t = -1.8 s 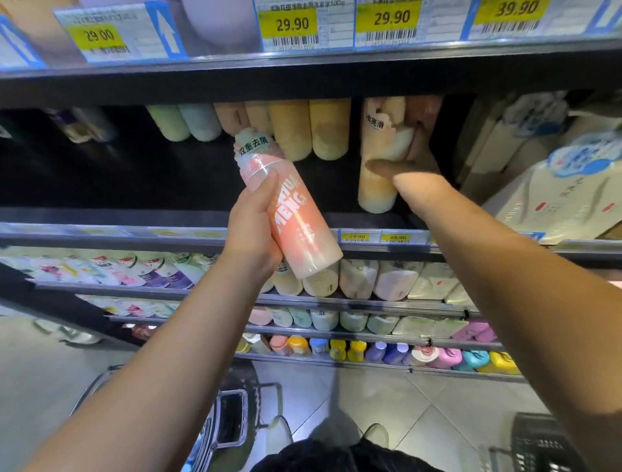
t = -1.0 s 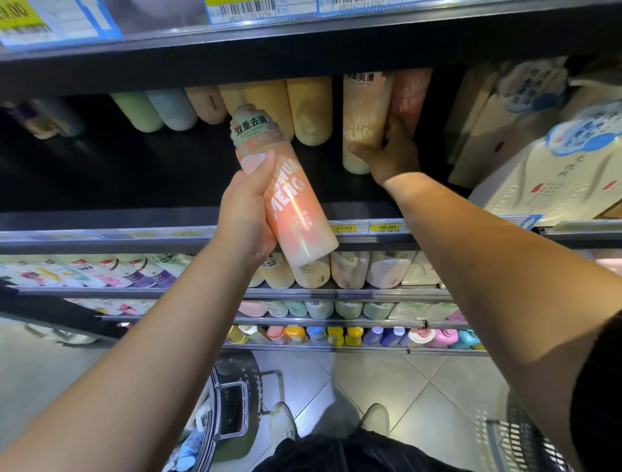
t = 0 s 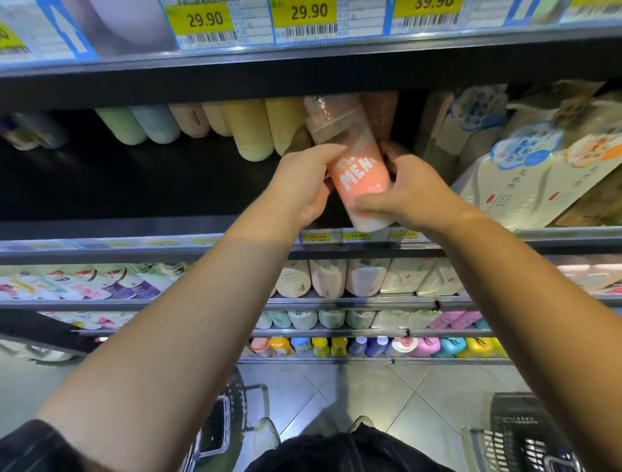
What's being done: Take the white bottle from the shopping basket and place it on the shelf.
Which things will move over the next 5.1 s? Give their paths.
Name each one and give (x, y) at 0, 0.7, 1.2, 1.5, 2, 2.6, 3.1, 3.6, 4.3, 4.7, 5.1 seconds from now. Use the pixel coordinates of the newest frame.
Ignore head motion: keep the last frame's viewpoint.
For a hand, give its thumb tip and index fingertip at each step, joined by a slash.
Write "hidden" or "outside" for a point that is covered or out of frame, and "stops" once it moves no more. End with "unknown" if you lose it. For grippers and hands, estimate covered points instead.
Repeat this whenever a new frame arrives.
coral pink pump bottle: (355, 165) (379, 155) (389, 138) (388, 134) (384, 131) (379, 135) hidden hidden hidden hidden hidden
peach-yellow pump bottle: (333, 128) (334, 119) (336, 135) (336, 134) (335, 133) (345, 135) (345, 135) hidden hidden hidden hidden
left hand: (343, 152)/(348, 143) (350, 137)/(349, 138) (333, 135)/(332, 148) (341, 154)/(332, 153) (345, 167)/(337, 153) (255, 265)/(240, 226) outside/(35, 441) outside outside outside/(11, 457) (67, 452)/(63, 424)
right hand: (345, 203)/(367, 165) (368, 186)/(387, 173) (368, 158)/(404, 139) (368, 157)/(400, 134) (366, 161)/(395, 140) (317, 224)/(341, 217) (137, 447)/(160, 395) outside (55, 457)/(74, 425) (75, 456)/(103, 431) outside/(106, 453)

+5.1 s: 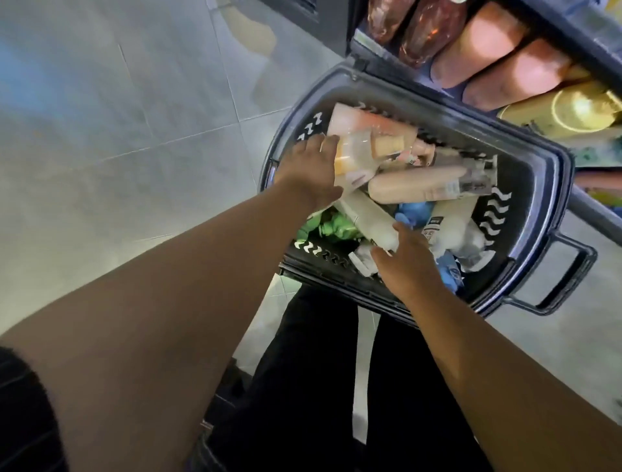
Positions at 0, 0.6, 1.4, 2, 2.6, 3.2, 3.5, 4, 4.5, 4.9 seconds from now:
peach-yellow pump bottle: (348, 154) (355, 157) (288, 189) (292, 192) (316, 182) (353, 205) (363, 214) (442, 206) hidden hidden
coral pink pump bottle: (374, 126) (374, 126) (375, 134) (378, 144) (430, 183) (433, 223) (426, 224) (605, 214) hidden hidden
left hand: (340, 185)/(330, 129) (343, 179)/(340, 137) (304, 194)/(282, 172) (312, 198)/(292, 172) (338, 188)/(320, 167) (384, 212)/(361, 192) (396, 213)/(381, 199) (519, 208)/(509, 208) unknown
right hand: (371, 244)/(393, 221) (377, 212)/(393, 200) (356, 152)/(361, 104) (352, 156)/(350, 114) (427, 176)/(477, 164) (461, 246)/(473, 227) (456, 263)/(463, 244) (620, 300)/outside unknown

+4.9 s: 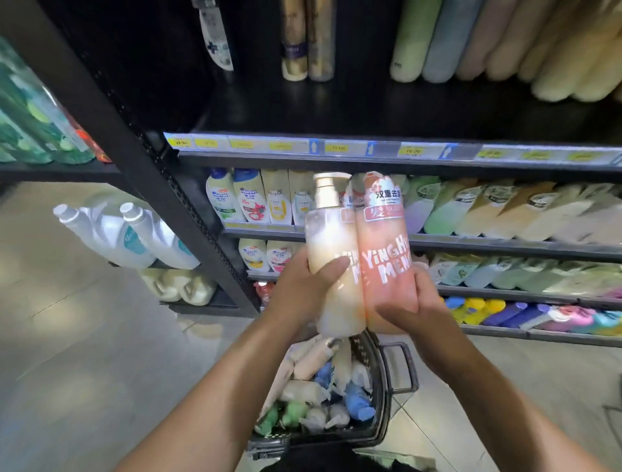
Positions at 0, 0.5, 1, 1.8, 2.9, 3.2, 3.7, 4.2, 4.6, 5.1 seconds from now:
peach-yellow pump bottle: (335, 265) outside outside outside outside outside outside outside stops
coral pink pump bottle: (386, 261) outside outside outside outside outside outside stops
left hand: (352, 257)/(347, 252) outside outside outside outside outside outside outside outside outside
right hand: (383, 312)/(394, 265) outside outside outside outside outside outside outside outside outside

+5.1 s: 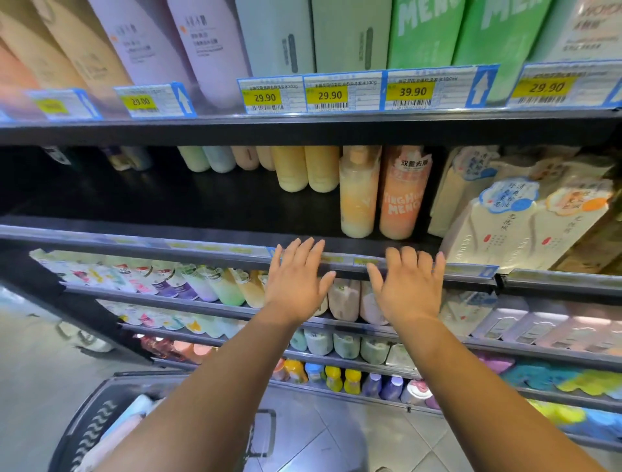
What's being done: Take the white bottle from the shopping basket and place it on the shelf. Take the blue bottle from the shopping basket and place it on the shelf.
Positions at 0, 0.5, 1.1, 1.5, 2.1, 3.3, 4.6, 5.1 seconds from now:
white translucent 21 shampoo bottle: hidden hidden (184, 423) (184, 423) (184, 423) (164, 427) (98, 458) outside
left hand: (330, 266)/(319, 237) (160, 444)/(145, 408) outside outside (43, 462)/(47, 438) (89, 466)/(101, 442) outside/(81, 445) outside/(73, 459)
right hand: (374, 264)/(392, 260) (248, 425)/(271, 384) outside (47, 471)/(72, 430) (97, 443)/(118, 424) (137, 440)/(144, 443) (114, 435)/(113, 414) (133, 464)/(146, 453)

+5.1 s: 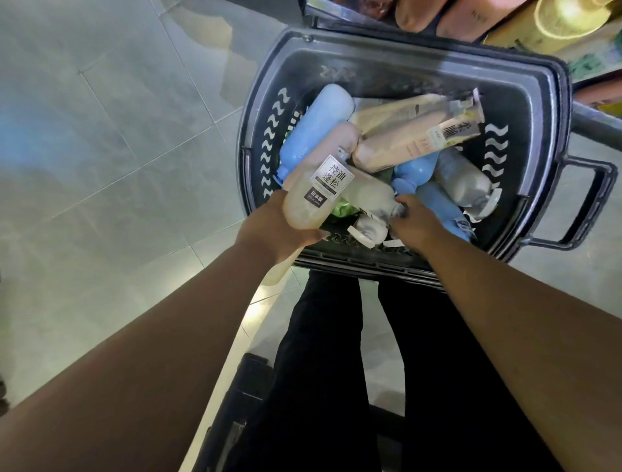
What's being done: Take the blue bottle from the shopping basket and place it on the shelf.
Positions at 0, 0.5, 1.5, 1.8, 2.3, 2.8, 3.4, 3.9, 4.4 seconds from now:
white translucent 21 shampoo bottle: (306, 209) (300, 207) (310, 136) outside hidden hidden hidden hidden hidden
white translucent 21 shampoo bottle: (367, 192) (362, 182) (606, 69) hidden hidden hidden hidden hidden hidden
left hand: (323, 229)/(292, 194) (319, 226)/(289, 195) (410, 121)/(340, 83) unknown
right hand: (391, 213)/(396, 196) (380, 175)/(390, 174) unknown

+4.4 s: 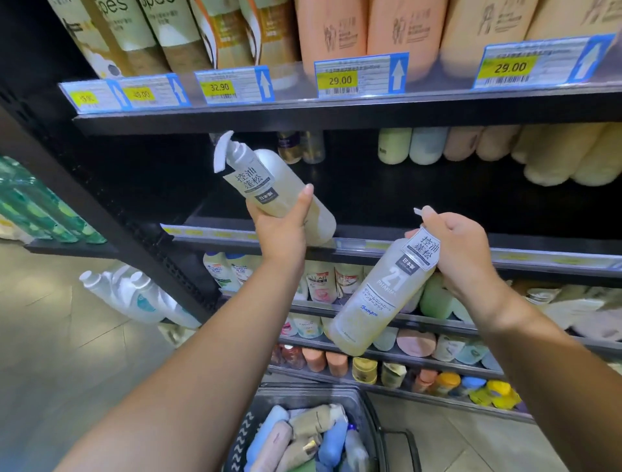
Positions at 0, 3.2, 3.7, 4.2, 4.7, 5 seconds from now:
white translucent 21 shampoo bottle: (288, 198) (339, 130) (332, 143) stops
white translucent 21 shampoo bottle: (383, 292) hidden hidden (369, 217) (381, 182) (379, 166)
left hand: (311, 185)/(270, 181) (353, 161)/(327, 143) (356, 164)/(354, 165) (369, 234)/(361, 226) (387, 191)/(379, 199) (386, 194)/(376, 176)

